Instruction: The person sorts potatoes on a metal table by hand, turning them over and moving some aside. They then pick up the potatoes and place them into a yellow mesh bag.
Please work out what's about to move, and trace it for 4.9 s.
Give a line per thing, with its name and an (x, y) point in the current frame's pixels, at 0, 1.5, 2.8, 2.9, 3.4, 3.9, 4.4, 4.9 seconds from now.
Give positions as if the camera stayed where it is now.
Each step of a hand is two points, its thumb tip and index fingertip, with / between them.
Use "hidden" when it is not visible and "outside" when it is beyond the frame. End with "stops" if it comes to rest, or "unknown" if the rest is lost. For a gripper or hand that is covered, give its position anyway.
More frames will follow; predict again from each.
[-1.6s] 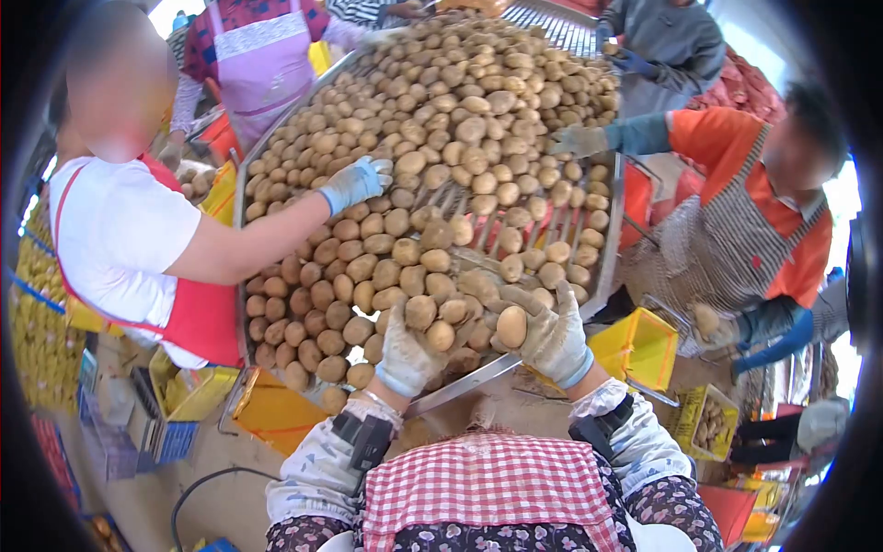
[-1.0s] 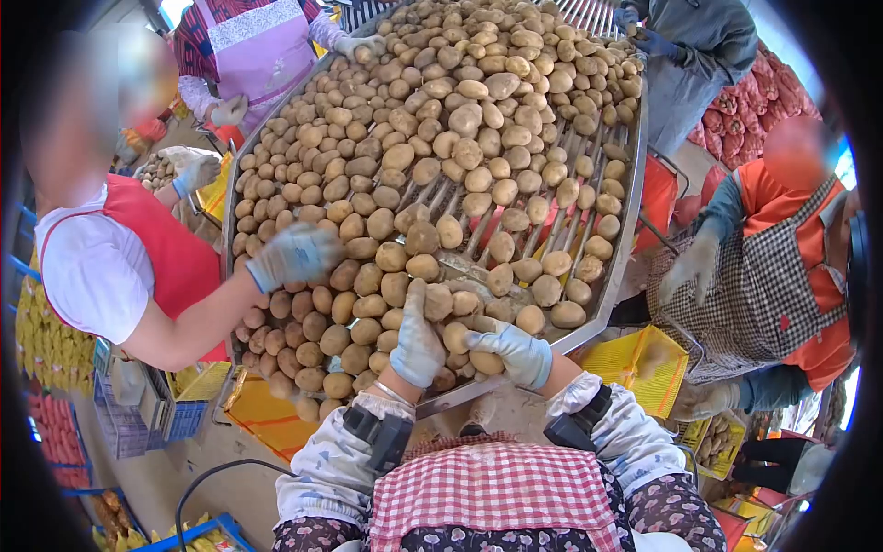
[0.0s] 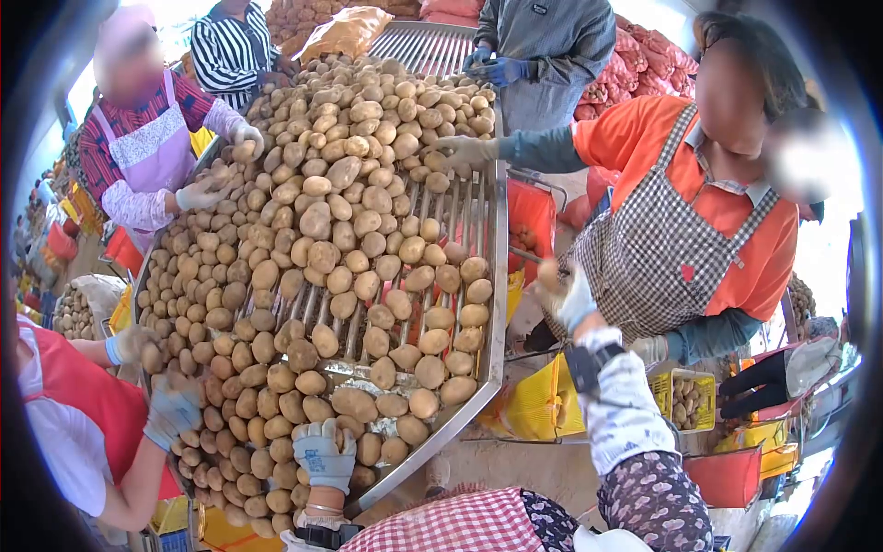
handful of lumpy potatoes: hidden hidden (376, 441) (400, 439) (583, 410) (531, 415) (534, 411) (577, 319)
left hand: (348, 432)/(335, 426) (296, 507)/(263, 490) (375, 467)/(359, 412) (395, 466)/(389, 426) (303, 393)/(286, 364) (296, 386)/(279, 363) stops
right hand: (562, 271)/(543, 277) (354, 444)/(343, 415) (401, 416)/(359, 416) (423, 416)/(383, 411) (600, 399)/(580, 400) (545, 389)/(524, 395) (540, 383)/(519, 402) (597, 297)/(590, 308)

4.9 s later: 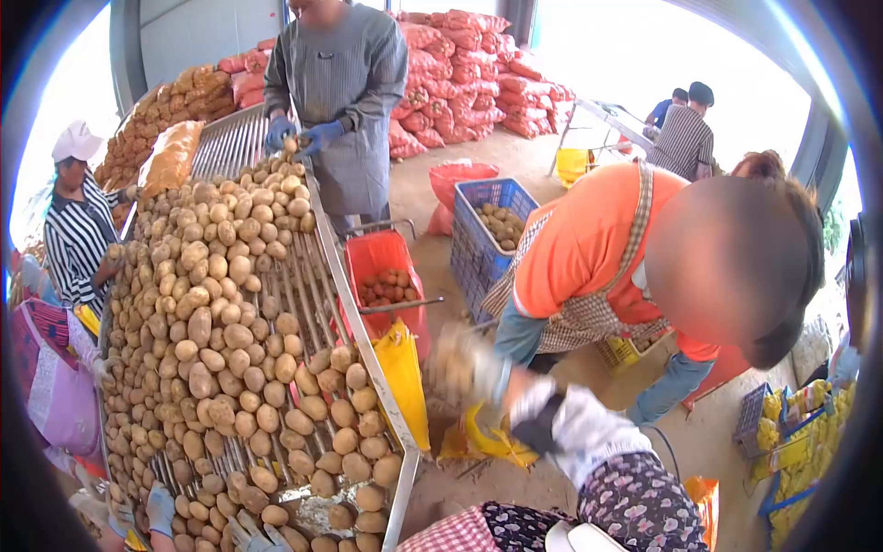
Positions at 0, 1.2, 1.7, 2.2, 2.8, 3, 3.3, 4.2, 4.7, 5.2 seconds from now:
yellow mesh potato bag: (403, 375) (403, 375) (403, 375) (403, 375) (403, 375) (403, 375) (403, 375) (395, 359) (389, 362) (392, 370)
left hand: (270, 524)/(245, 512) outside outside outside outside outside outside/(320, 538) stops
right hand: (463, 333)/(460, 349) outside outside outside outside (478, 510)/(482, 512) (455, 436)/(458, 429) (393, 385)/(409, 388) (397, 393)/(402, 392) (418, 439)/(414, 436)

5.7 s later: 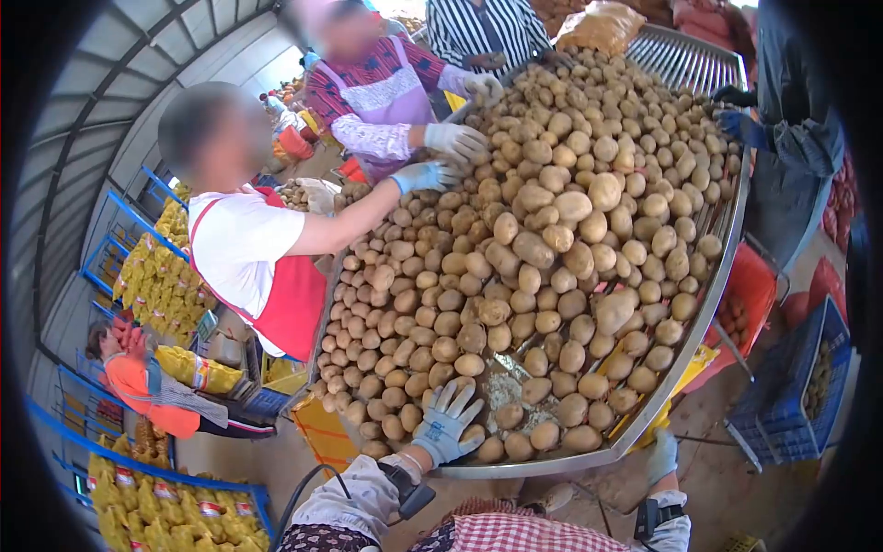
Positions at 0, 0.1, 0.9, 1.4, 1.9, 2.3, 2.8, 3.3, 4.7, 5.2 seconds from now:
yellow mesh potato bag: (669, 400) (671, 391) (701, 492) hidden hidden (733, 527) outside (684, 529) (696, 480) (692, 506)
left hand: (478, 436)/(481, 404) (478, 436)/(479, 404) (504, 453)/(517, 423) (697, 466)/(691, 444) (739, 451)/(746, 444) (706, 489)/(710, 486) (652, 550)/(663, 547) (649, 509)/(654, 505) (671, 455)/(670, 457) (677, 494)/(672, 493)
right hand: (648, 434)/(644, 424) (663, 424)/(659, 412) unknown

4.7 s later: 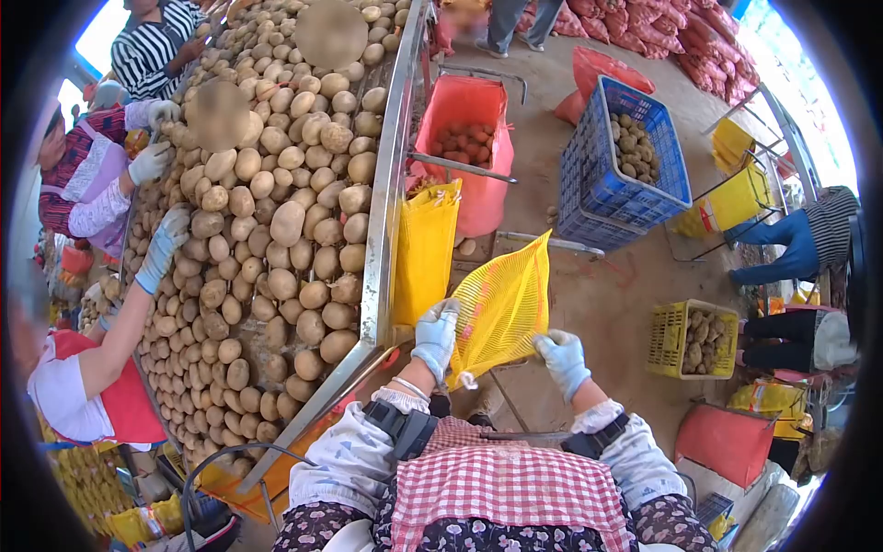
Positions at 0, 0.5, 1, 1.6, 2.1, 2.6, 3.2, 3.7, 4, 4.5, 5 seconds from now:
yellow mesh potato bag: (499, 310) (522, 333) (538, 313) (533, 311) (537, 289) (526, 303) (528, 310) (533, 325) (538, 325) (528, 335) (526, 339)
left hand: (458, 302)/(465, 303) (496, 334)/(492, 336) (481, 284)/(484, 284) (482, 260)/(489, 255) (487, 269)/(491, 263) (470, 291)/(480, 265) (511, 415)/(514, 368) (516, 424)/(512, 384) (502, 414)/(508, 376) (491, 400)/(486, 371) (488, 399)/(490, 357)
right hand: (532, 342)/(531, 349) (552, 335)/(550, 312) (595, 306)/(591, 301) (579, 297)/(577, 303) (589, 269)/(592, 277) (578, 332)/(585, 317) (559, 365)/(559, 359) (570, 424)/(565, 375) (573, 415)/(572, 371) (565, 398)/(568, 376) (565, 395)/(560, 384)

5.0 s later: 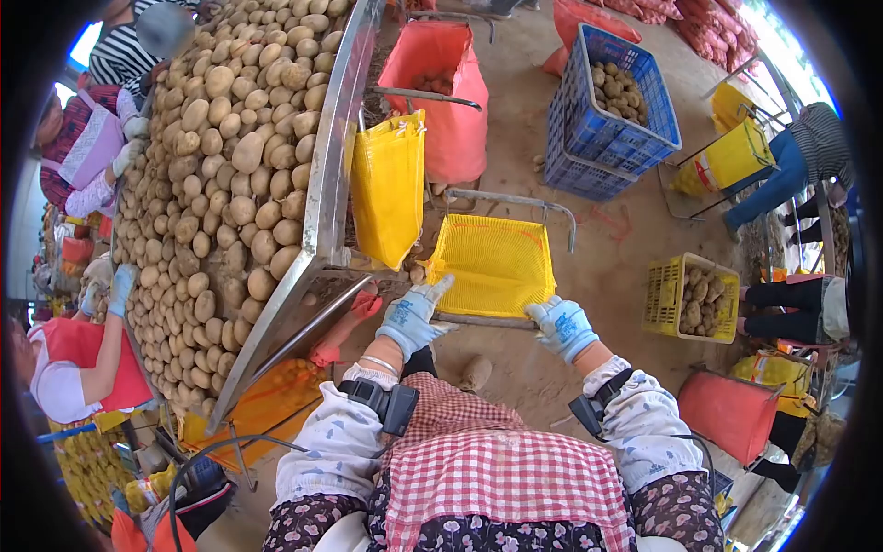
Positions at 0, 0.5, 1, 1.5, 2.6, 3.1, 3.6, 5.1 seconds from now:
yellow mesh potato bag: (493, 266) (495, 256) (436, 255) stops
handful of tan potatoes: hidden hidden hidden hidden (177, 282) (166, 270) (182, 255) (188, 301)
left hand: (447, 327)/(448, 278) (455, 343)/(465, 306) (256, 354)/(224, 330) (206, 344)/(182, 322) (155, 278)/(143, 266) (156, 255)/(149, 242) (163, 232)/(153, 225) (175, 313)/(176, 295)
right hand: (536, 328)/(529, 314) (539, 335)/(529, 301) (513, 297)/(520, 263) (236, 338)/(218, 302) (189, 304)/(180, 287) (159, 255)/(166, 261) (175, 249)/(183, 247) (201, 265)/(189, 274)

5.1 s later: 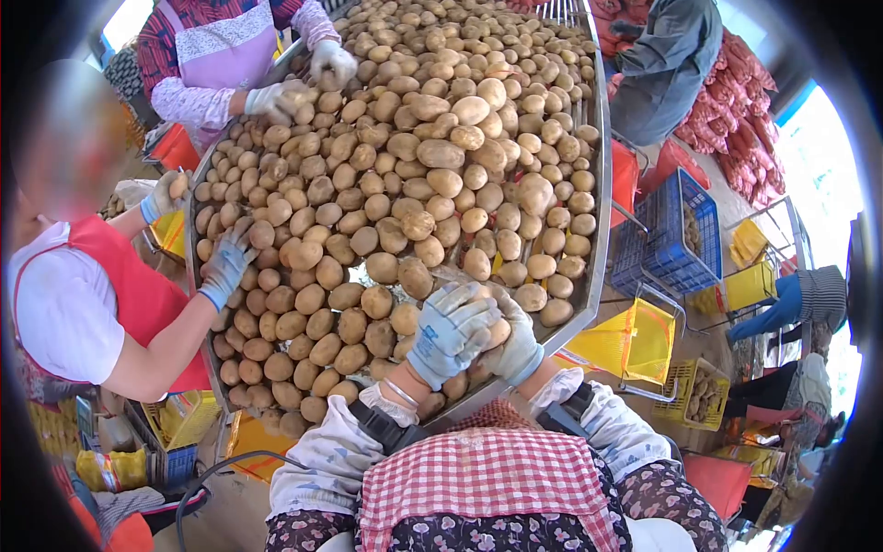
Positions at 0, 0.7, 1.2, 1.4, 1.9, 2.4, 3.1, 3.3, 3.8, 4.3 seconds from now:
handful of tan potatoes: (486, 320) (661, 334) hidden hidden hidden hidden hidden hidden hidden hidden
pair of large potatoes: hidden hidden hidden hidden hidden hidden hidden hidden (427, 241) (391, 222)
left hand: (491, 332)/(497, 311) (381, 324)/(351, 293) (392, 350)/(350, 323) (396, 363)/(358, 332) (378, 392)/(335, 369) (363, 380)/(325, 356) (414, 335)/(383, 306) (392, 351)/(360, 324) (379, 366)/(363, 347) (379, 363)/(363, 337)
right hand: (503, 286)/(467, 287) (680, 322)/(660, 316) (586, 272)/(590, 239) (502, 290)/(504, 248) (469, 276)/(467, 253) (425, 323)/(407, 292) (440, 319)/(430, 281) (457, 282)/(441, 273) (429, 241)/(430, 231) (396, 231)/(397, 211)

